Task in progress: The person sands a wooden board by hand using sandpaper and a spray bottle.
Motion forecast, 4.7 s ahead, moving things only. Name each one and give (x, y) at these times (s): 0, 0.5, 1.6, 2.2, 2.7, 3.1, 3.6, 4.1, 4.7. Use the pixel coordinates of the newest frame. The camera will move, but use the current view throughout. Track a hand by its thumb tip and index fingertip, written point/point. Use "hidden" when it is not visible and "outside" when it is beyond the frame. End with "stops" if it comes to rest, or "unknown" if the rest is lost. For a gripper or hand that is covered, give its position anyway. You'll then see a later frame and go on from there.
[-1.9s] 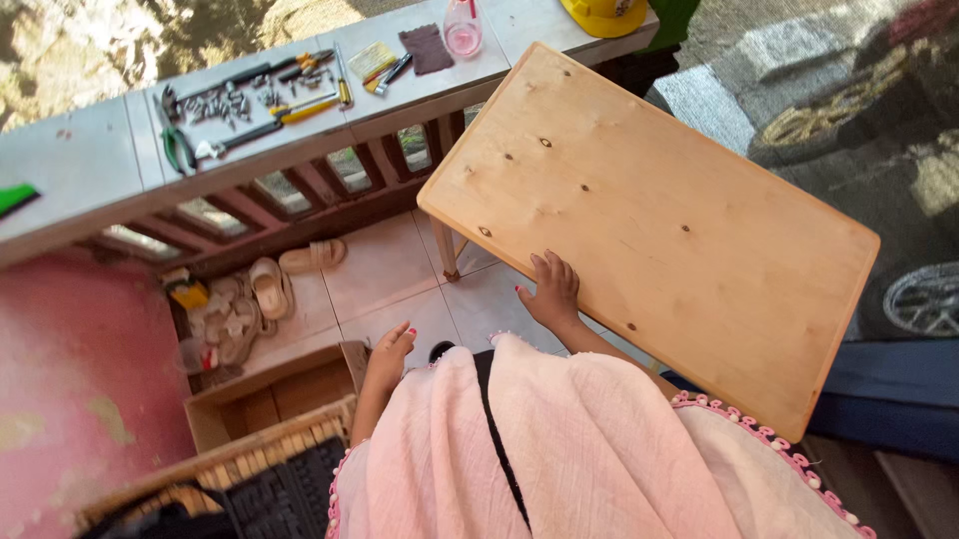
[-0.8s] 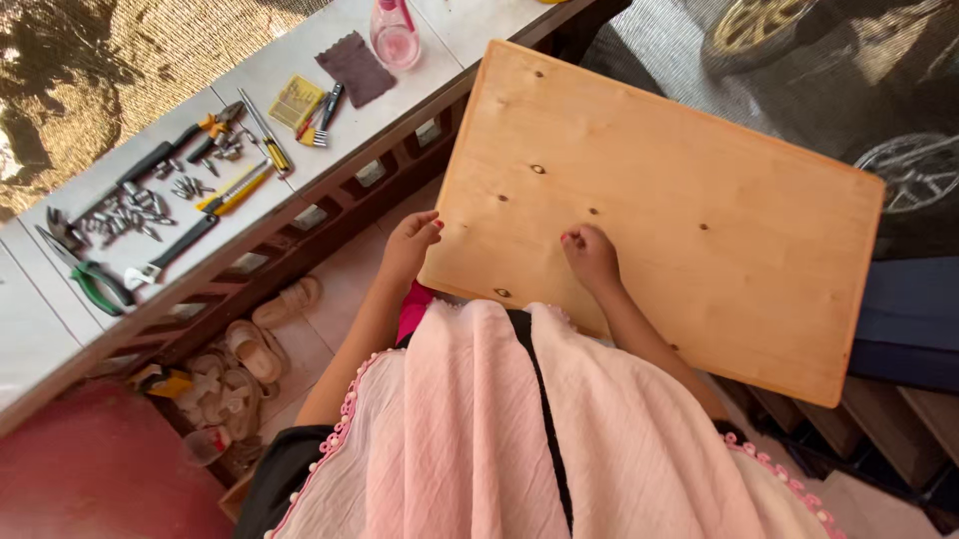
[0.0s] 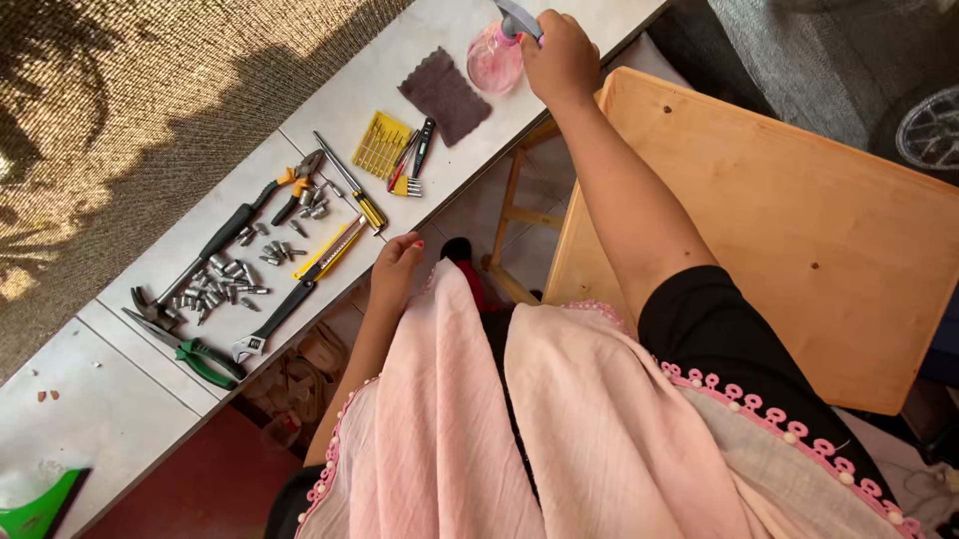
pink spray bottle with grey trigger head: (501, 48) (637, 227) (764, 294) (803, 291) stops
grey-purple cloth with zigzag edges: (445, 97) (439, 152) (501, 133) (563, 206) (616, 293) (614, 282) (610, 268) (617, 264) (619, 284)
left hand: (414, 245)/(416, 234) (496, 186)/(490, 161) (561, 150)/(566, 136) (673, 241)/(691, 224) (771, 350)/(787, 348) (694, 331)/(705, 322) (616, 284)/(622, 277) (618, 225)/(622, 222) (685, 255)/(679, 257)
right hand: (522, 33)/(539, 29) (724, 231)/(720, 238) (790, 317)/(798, 311) (784, 355)/(790, 352) (803, 371)/(756, 332) (752, 350)/(734, 328) (725, 316)/(712, 295) (724, 291)/(718, 267) (757, 350)/(744, 326)

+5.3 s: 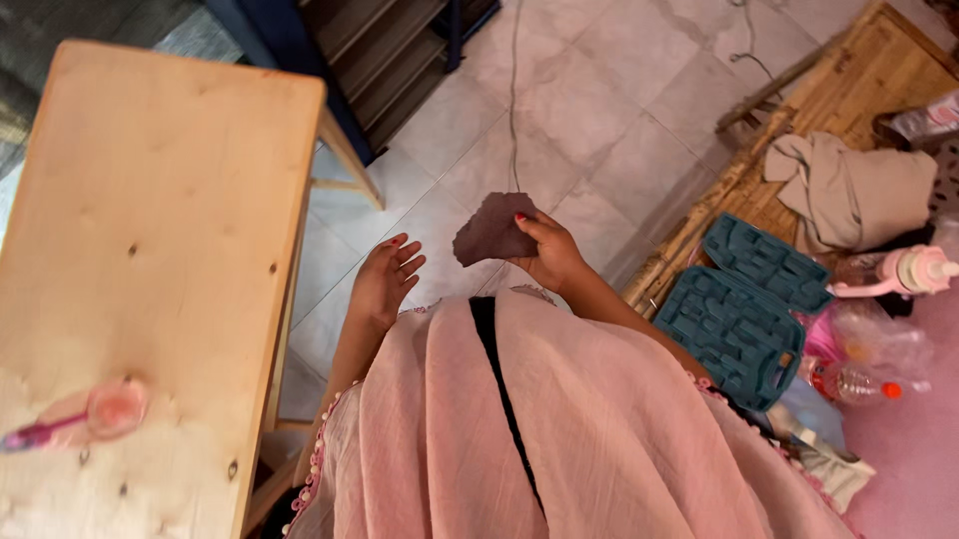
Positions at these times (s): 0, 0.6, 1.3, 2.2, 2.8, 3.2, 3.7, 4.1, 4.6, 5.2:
grey-purple cloth with zigzag edges: (496, 229) (549, 216) (568, 224) (600, 253) (607, 258) (607, 258) (626, 239) (624, 251) (599, 220) (560, 212)
left hand: (394, 241)/(407, 235) (529, 204)/(532, 207) (528, 213)/(522, 205) (573, 218)/(579, 230) (596, 223)/(596, 224) (607, 229)/(608, 228) (618, 226)/(618, 228) (616, 224)/(616, 223) (595, 202)/(597, 203) (549, 182)/(556, 185)
right hand: (523, 214)/(507, 202) (559, 224)/(549, 210) (586, 226)/(573, 213) (633, 259)/(624, 243) (626, 283)/(619, 270) (616, 287)/(610, 278) (621, 292)/(614, 282) (623, 285)/(617, 274) (601, 251)/(620, 237) (557, 249)/(561, 217)

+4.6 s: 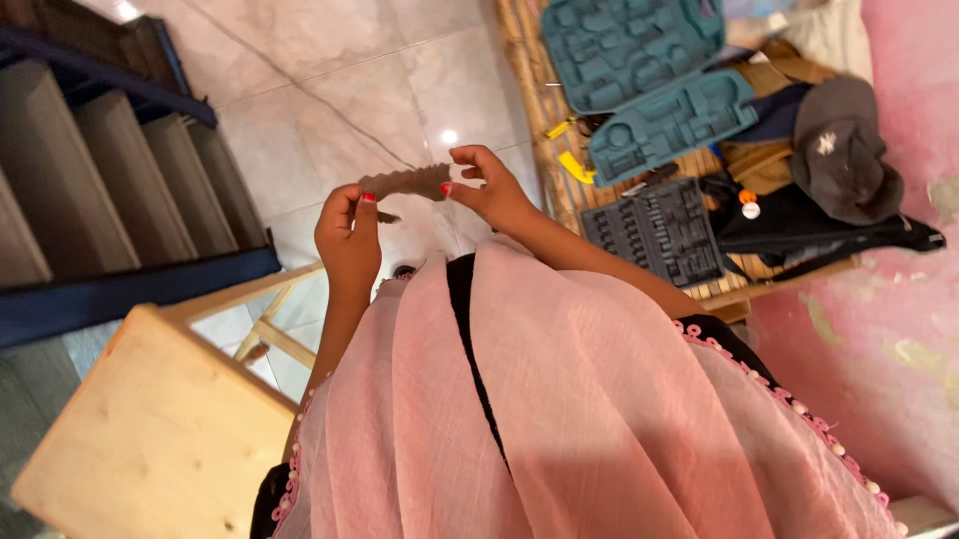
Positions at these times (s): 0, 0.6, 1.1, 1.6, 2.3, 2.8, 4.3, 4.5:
grey-purple cloth with zigzag edges: (405, 186) (353, 236) (381, 217) (367, 252) (329, 325) (339, 358) stops
left hand: (367, 196)/(373, 191) (300, 244)/(308, 240) (317, 275)/(318, 265) (341, 356)/(341, 346) (402, 498)/(408, 502) (355, 534)/outside (348, 498)/outside (345, 497)/outside
right hand: (447, 193)/(454, 158) (394, 254)/(375, 221) (384, 185)/(381, 190) (352, 214)/(343, 232) (303, 319)/(307, 325) (310, 350)/(312, 351) (314, 352)/(321, 353) (315, 352)/(321, 352)

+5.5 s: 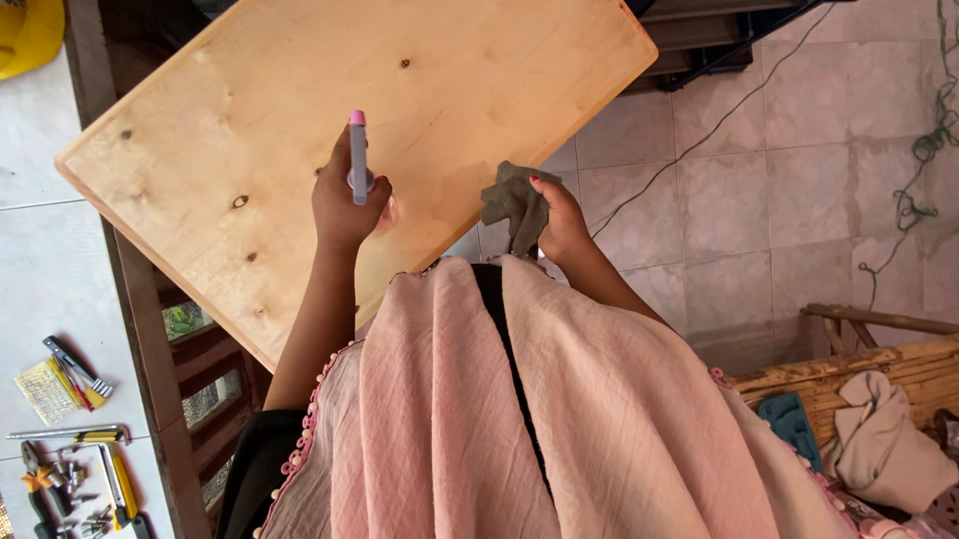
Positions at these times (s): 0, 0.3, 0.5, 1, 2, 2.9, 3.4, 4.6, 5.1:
pink spray bottle with grey trigger head: (369, 183) (384, 182) (387, 185) (401, 195) (464, 343) (625, 230) (573, 188) (659, 146) (660, 147)
grey-purple cloth with zigzag edges: (517, 202) (526, 206) (563, 199) (675, 174) (710, 215) (764, 124) (658, 144) stops
left hand: (379, 182)/(352, 123) (391, 184)/(371, 130) (385, 185)/(369, 134) (407, 183)/(402, 159) (417, 312)/(390, 290) (516, 216)/(518, 188) (477, 183)/(460, 134) (541, 153)/(513, 115) (543, 148)/(514, 113)
right hand: (537, 180)/(516, 176) (534, 179)/(515, 176) (548, 171)/(529, 164) (614, 148)/(598, 145) (597, 133)/(577, 132) (598, 105)/(583, 98) (676, 82)/(659, 77) unknown

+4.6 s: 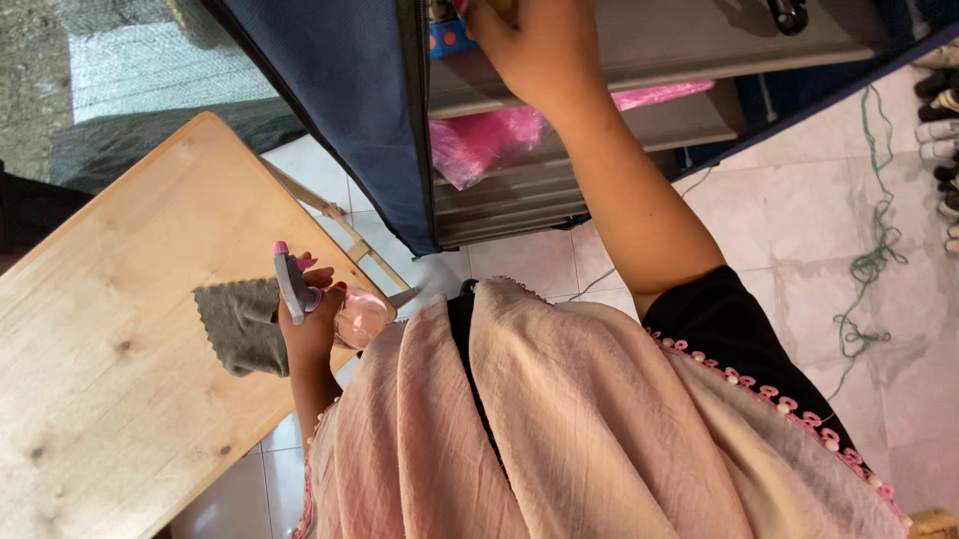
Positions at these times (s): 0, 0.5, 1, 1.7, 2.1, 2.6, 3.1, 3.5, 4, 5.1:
pink spray bottle with grey trigger head: (336, 304) (338, 304) (334, 302) (312, 414) (314, 409) (341, 381) (234, 459) (231, 491) (168, 500) (202, 472)
grey-purple cloth with zigzag edges: (244, 325) (244, 325) (244, 325) (244, 325) (245, 294) (313, 260) (301, 307) (235, 348) (239, 303) (399, 96)
left hand: (338, 289)/(309, 260) (339, 286)/(311, 258) (334, 287)/(307, 248) (321, 397)/(303, 375) (325, 402)/(300, 376) (360, 367)/(344, 349) (229, 446)/(199, 442) (234, 474)/(192, 461) (143, 489)/(147, 460) (177, 462)/(196, 424)

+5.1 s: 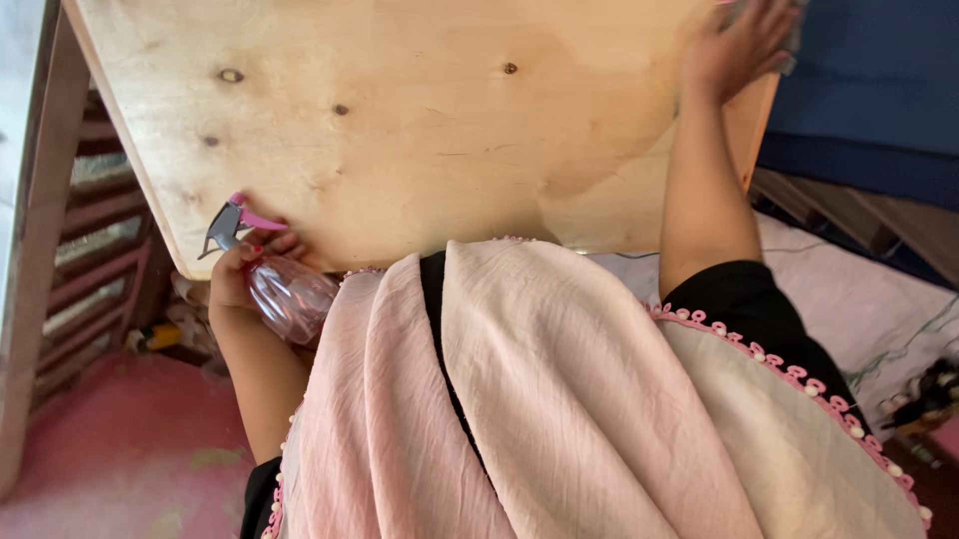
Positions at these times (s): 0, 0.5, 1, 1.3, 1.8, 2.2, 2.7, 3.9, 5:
pink spray bottle with grey trigger head: (270, 274) (282, 306) (288, 269) (219, 282) (210, 240) (220, 261) (279, 329) (261, 364) (169, 321)
grey-purple cloth with zigzag edges: (764, 22) (307, 103) (482, 87) (583, 78) (528, 132) (509, 143) (469, 96) outside (395, 99)
left hand: (252, 255)/(278, 224) (263, 293)/(267, 260) (275, 256)/(274, 229) (195, 251)/(186, 235) (190, 209)/(205, 203) (201, 227)/(197, 215) (277, 307)/(252, 284) (256, 355)/(239, 344) (160, 308)/(103, 271)
right hand: outside (331, 136)/(314, 95) unknown

